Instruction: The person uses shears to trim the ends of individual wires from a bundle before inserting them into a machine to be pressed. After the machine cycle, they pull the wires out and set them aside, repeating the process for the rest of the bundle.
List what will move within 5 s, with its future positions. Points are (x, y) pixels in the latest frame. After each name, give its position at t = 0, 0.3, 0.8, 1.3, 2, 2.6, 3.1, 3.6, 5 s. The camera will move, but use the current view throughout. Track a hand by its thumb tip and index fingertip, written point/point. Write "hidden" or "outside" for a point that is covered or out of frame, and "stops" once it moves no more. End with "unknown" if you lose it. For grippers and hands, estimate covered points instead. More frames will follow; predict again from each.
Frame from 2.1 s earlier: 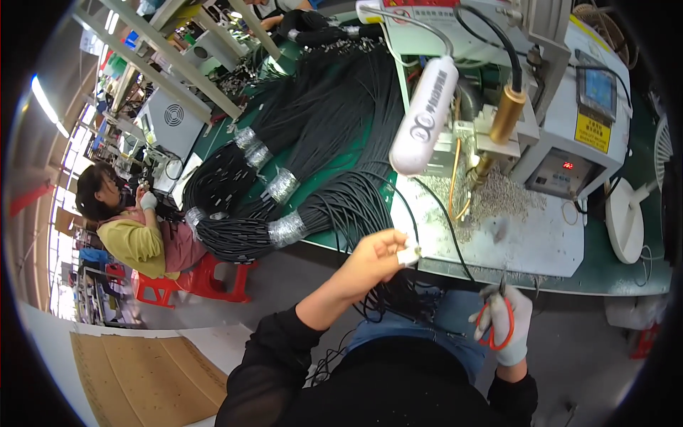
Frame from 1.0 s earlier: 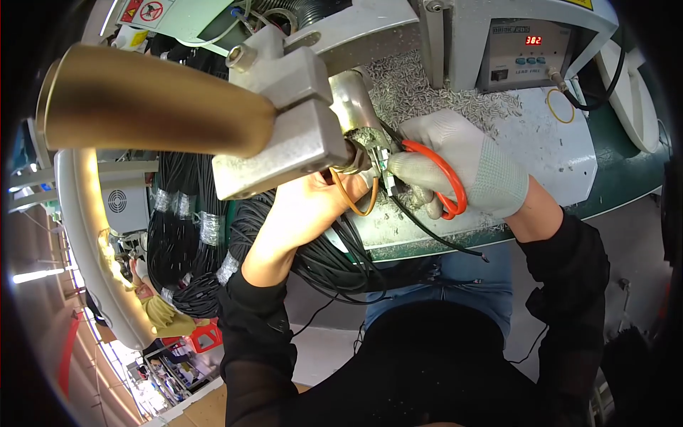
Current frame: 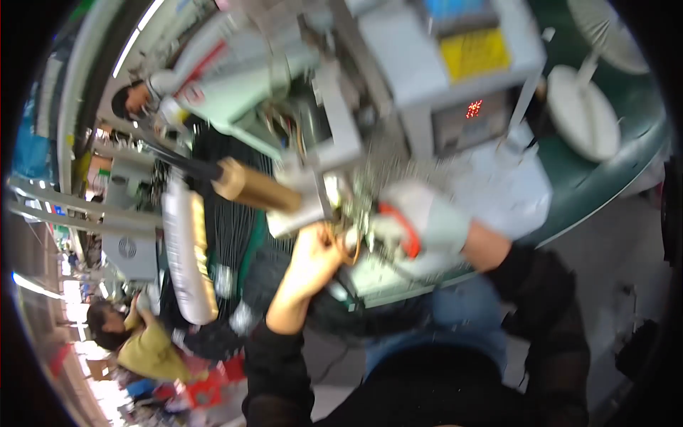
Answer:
red-handled shears: (397, 221) (426, 278) (467, 340) (429, 321) (469, 322) (476, 339) (560, 369) (568, 348) (448, 355)
black cable with metal connector: (352, 235) (340, 261) (408, 320) hidden hidden hidden (441, 354) (448, 351) (402, 333)
left hand: (355, 230)/(354, 232) (346, 261)/(350, 257) (397, 321)/(410, 300) (404, 259)/(409, 249) (441, 313)/(442, 289) (444, 334)/(455, 321) (444, 357)/(448, 352) (448, 350)/(460, 354) (414, 334)/(402, 322)
right hand: (371, 228)/(388, 214) (407, 286)/(412, 287) (446, 342)/(453, 317) (421, 318)/(433, 310) (462, 314)/(451, 319) (467, 328)/(447, 336) (546, 366)/(563, 349) (557, 337)/(542, 338) (433, 351)/(436, 341)

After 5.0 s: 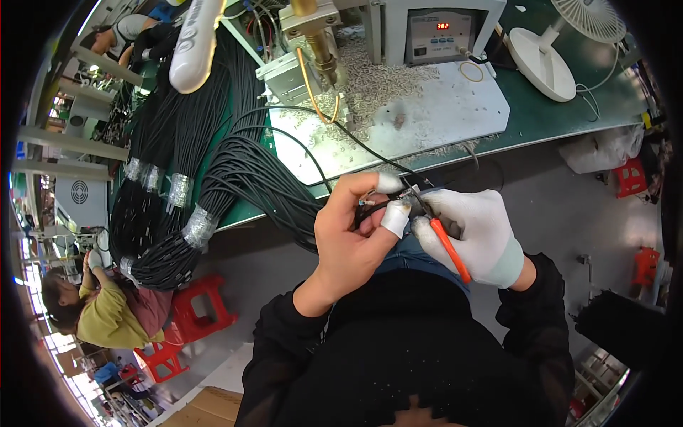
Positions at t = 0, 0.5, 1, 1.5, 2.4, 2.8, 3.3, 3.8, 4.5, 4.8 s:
red-handled shears: (439, 231) (433, 216) (423, 206) (403, 221) (372, 101) (371, 101) (370, 104) (371, 150) (412, 225) (456, 205)
black cable with metal connector: (386, 202) (381, 193) (371, 176) (357, 191) (328, 115) (327, 117) (330, 120) (343, 158) (365, 223) (370, 205)
left hand: (400, 204)/(387, 186) (388, 195)/(367, 180) (386, 184)/(372, 172) (372, 195)/(361, 190) (326, 115)/(325, 116) (327, 121)/(324, 117) (324, 125)/(318, 119) (307, 161)/(295, 164) (382, 231)/(369, 225) (377, 213)/(371, 200)
right hand: (422, 227)/(424, 215) (424, 201)/(421, 181) (404, 208)/(410, 207) (393, 215)/(397, 208) (350, 100)/(366, 117) (350, 103)/(364, 115) (348, 109)/(363, 119) (358, 141)/(369, 152) (405, 219)/(414, 212) (429, 199)/(420, 203)

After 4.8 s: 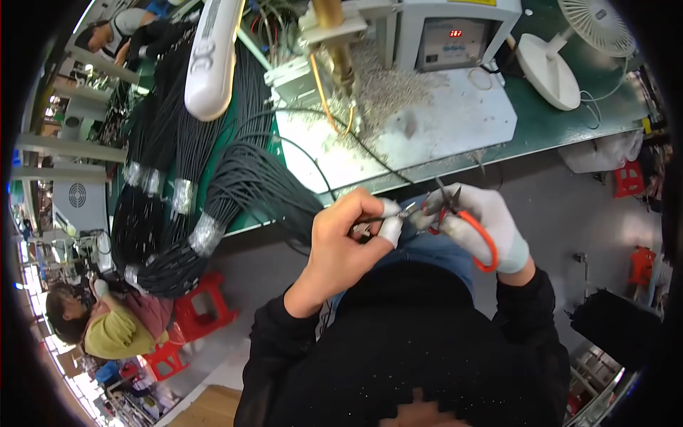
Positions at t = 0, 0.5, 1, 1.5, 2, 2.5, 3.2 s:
red-handled shears: (467, 221) (439, 252) (419, 227) (454, 185) (413, 110) (443, 171) (434, 244)
black cable with metal connector: (384, 219) (352, 239) (371, 221) (357, 243) (351, 233) (376, 193) hidden
left hand: (390, 226)/(385, 214) (361, 240)/(354, 232) (386, 220)/(378, 216) (364, 251)/(358, 243) (359, 240)/(350, 231) (382, 201)/(368, 192) (409, 242)/(426, 225)
right hand: (442, 216)/(433, 218) (423, 272)/(417, 286) (418, 223)/(420, 224) (442, 172)/(440, 193) (398, 98)/(401, 119) (426, 170)/(424, 187) (427, 235)/(431, 217)

